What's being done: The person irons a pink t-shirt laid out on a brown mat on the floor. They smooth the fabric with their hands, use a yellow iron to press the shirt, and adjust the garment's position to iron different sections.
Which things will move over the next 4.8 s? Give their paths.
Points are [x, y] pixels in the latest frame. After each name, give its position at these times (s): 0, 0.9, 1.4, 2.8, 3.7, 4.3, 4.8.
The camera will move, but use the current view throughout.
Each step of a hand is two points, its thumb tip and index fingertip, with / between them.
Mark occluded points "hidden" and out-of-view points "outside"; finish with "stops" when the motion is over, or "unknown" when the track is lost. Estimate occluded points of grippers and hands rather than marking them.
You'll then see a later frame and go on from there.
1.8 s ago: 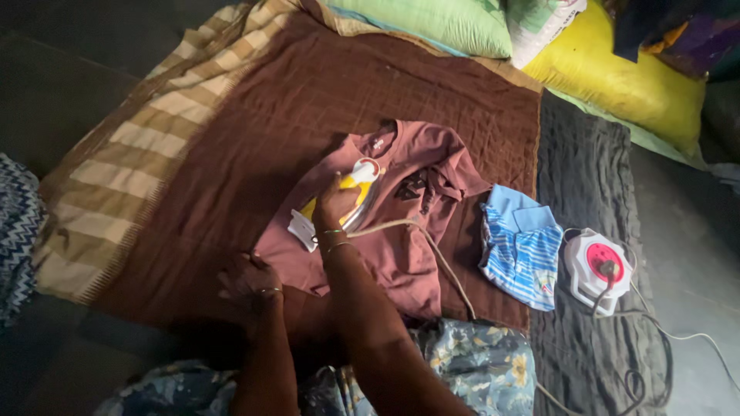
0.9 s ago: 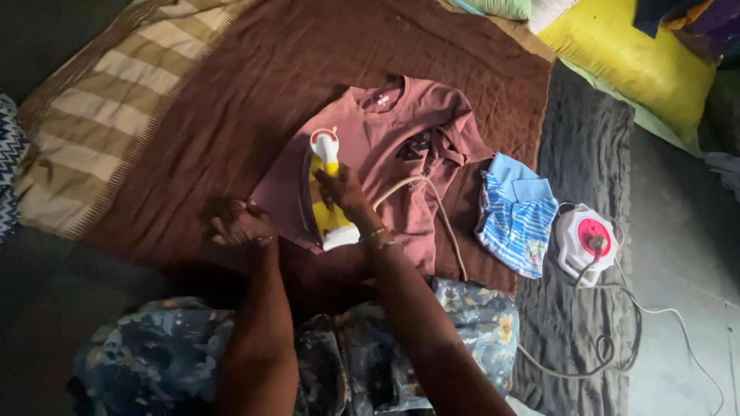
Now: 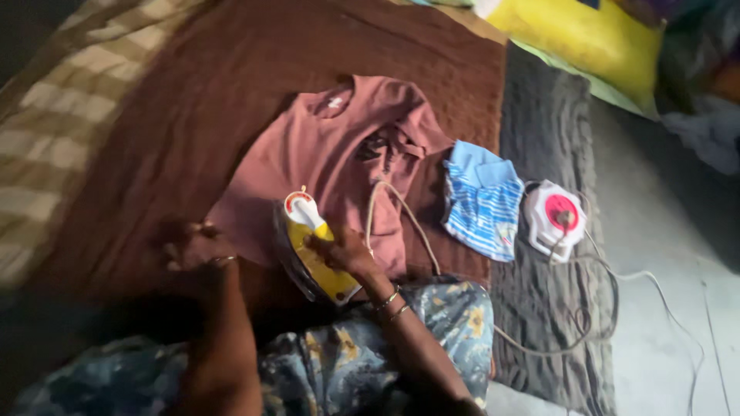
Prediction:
pink t-shirt: [330, 173] [332, 171] [330, 170] [365, 194] [368, 258] [265, 285] [330, 302]
yellow and white iron: [316, 248] [554, 242] [474, 205] [507, 214] stops
left hand: [204, 222]/[193, 224] [198, 223]/[192, 225] [203, 221]/[195, 226] [288, 198]/[277, 183] [314, 205]/[317, 203] [305, 110]/[293, 95] [301, 88]/[274, 61]
right hand: [308, 240]/[317, 248] [565, 226]/[570, 231] [476, 187]/[476, 193] [343, 265]/[325, 233] [398, 381]/[367, 349] [500, 288]/[509, 250] [599, 198]/[629, 161]

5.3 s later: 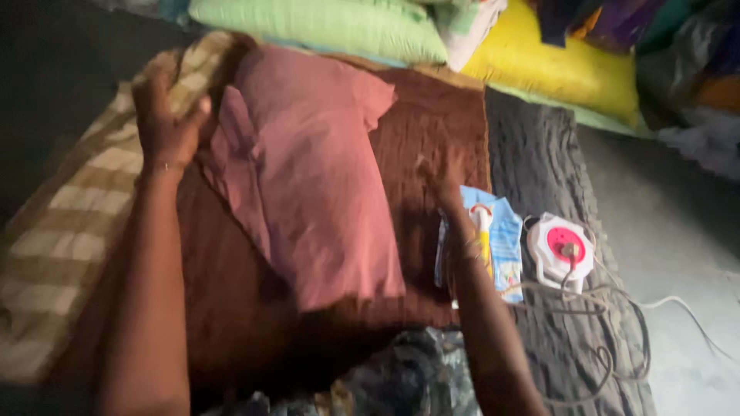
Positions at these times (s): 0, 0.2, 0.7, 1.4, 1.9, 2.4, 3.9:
pink t-shirt: [314, 176] [310, 177] [304, 174] [309, 190] [304, 209] [306, 207] [303, 227]
left hand: [208, 104]/[168, 77] [232, 237]/[222, 236] [295, 265]/[286, 269] [244, 264]/[221, 252] [234, 273]/[228, 290] [224, 269]/[223, 267] [281, 211]/[261, 184]
right hand: [423, 162]/[439, 147] [391, 245]/[401, 227] [388, 241]/[381, 245] [413, 245]/[415, 220] [408, 281]/[409, 276] [403, 279]/[403, 275] [348, 277]/[347, 271]

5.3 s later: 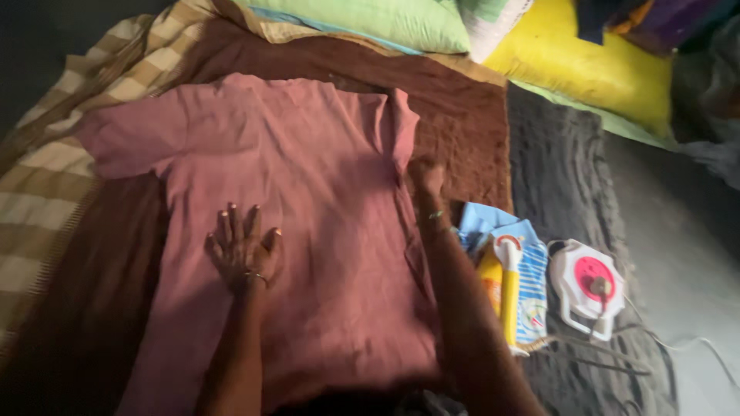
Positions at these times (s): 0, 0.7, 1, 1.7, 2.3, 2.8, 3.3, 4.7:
right hand: [416, 162]/[414, 164] [446, 130]/[445, 120] [439, 142]/[474, 154] [422, 146]/[423, 149] [458, 147]/[480, 133] [445, 153]/[465, 146] [443, 151]/[459, 121] [348, 80]/[359, 65]

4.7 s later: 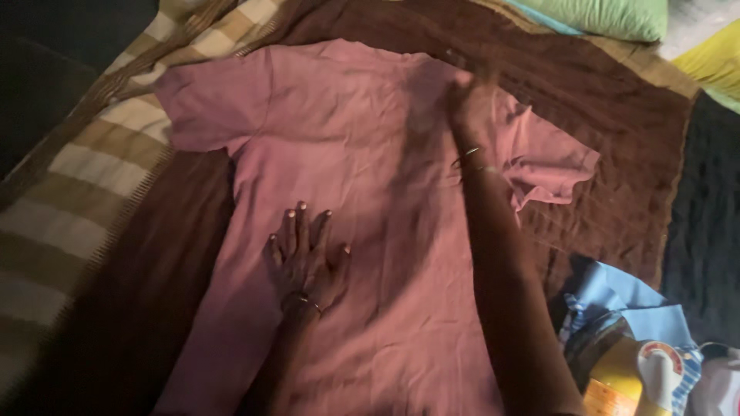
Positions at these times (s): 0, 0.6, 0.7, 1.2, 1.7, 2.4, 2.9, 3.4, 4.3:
pink t-shirt: [364, 225] [363, 239] [363, 239] [363, 239] [363, 239] [353, 246] [366, 254] [368, 237] [377, 242]
left hand: [345, 250]/[325, 212] [348, 245]/[329, 210] [348, 245]/[327, 209] [347, 256]/[327, 221] [332, 339]/[312, 293] [375, 371]/[386, 364] [364, 372]/[375, 359] [370, 367]/[372, 366] [232, 334]/[236, 336]
right hand: [456, 77]/[474, 60] [375, 132]/[392, 99] [380, 158]/[396, 123] [425, 284]/[446, 252] [416, 355]/[437, 314] [466, 392]/[466, 376] [494, 388]/[496, 378] [489, 403]/[488, 402] [486, 397]/[499, 397]

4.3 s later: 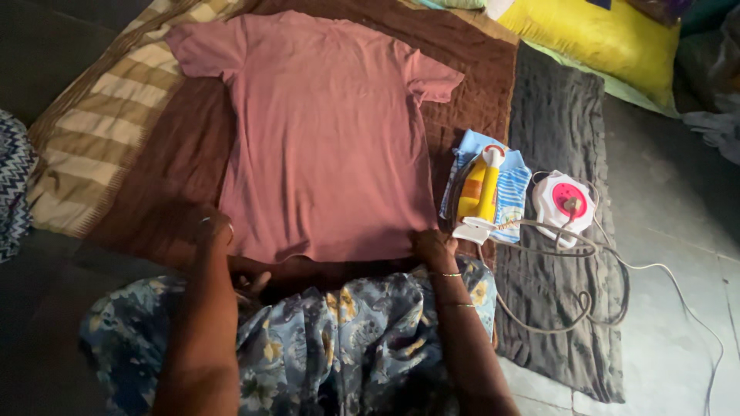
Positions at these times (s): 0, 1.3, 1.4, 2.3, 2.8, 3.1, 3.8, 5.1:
pink t-shirt: [327, 136] [319, 135] [321, 136] [326, 140] [329, 159] [332, 159] [328, 160] [311, 142]
yellow and white iron: [479, 193] [479, 193] [479, 193] [479, 193] [479, 193] [479, 193] [479, 193] [481, 177]
left hand: [226, 222]/[228, 226] [310, 244]/[307, 242] [313, 246]/[310, 244] [243, 157]/[238, 153] [247, 131]/[244, 129] [236, 124]/[236, 125] [238, 117]/[228, 96] [267, 179]/[246, 158]
right hand: [409, 236]/[419, 240] [384, 252]/[382, 244] [385, 254]/[391, 246] [403, 210]/[400, 206] [387, 205]/[385, 193] [388, 205]/[387, 190] [389, 207]/[389, 189] [485, 167]/[485, 171]

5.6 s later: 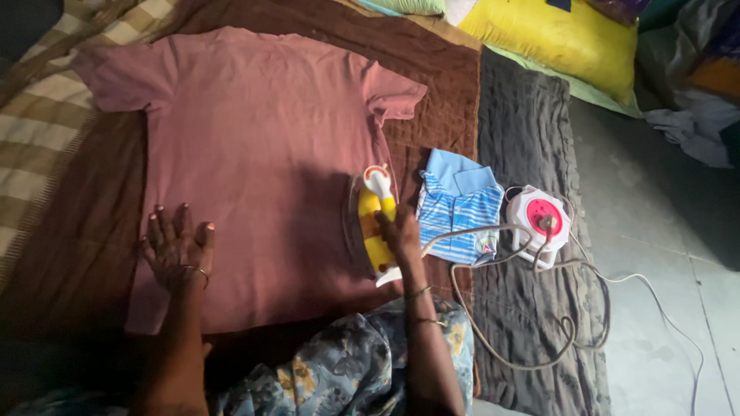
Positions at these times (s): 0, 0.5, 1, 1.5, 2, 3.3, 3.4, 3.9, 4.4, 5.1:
yellow and white iron: [373, 226] [373, 221] [376, 194] [375, 165] [382, 153] [380, 242] [370, 246] [360, 217] [352, 159] [330, 197]
right hand: [377, 215]/[385, 218] [373, 208]/[387, 209] [374, 178]/[393, 174] [374, 150]/[390, 152] [381, 141]/[394, 138] [376, 237]/[387, 230] [367, 242]/[382, 236] [358, 204]/[375, 201] [348, 147]/[363, 146] [325, 188]/[336, 187]

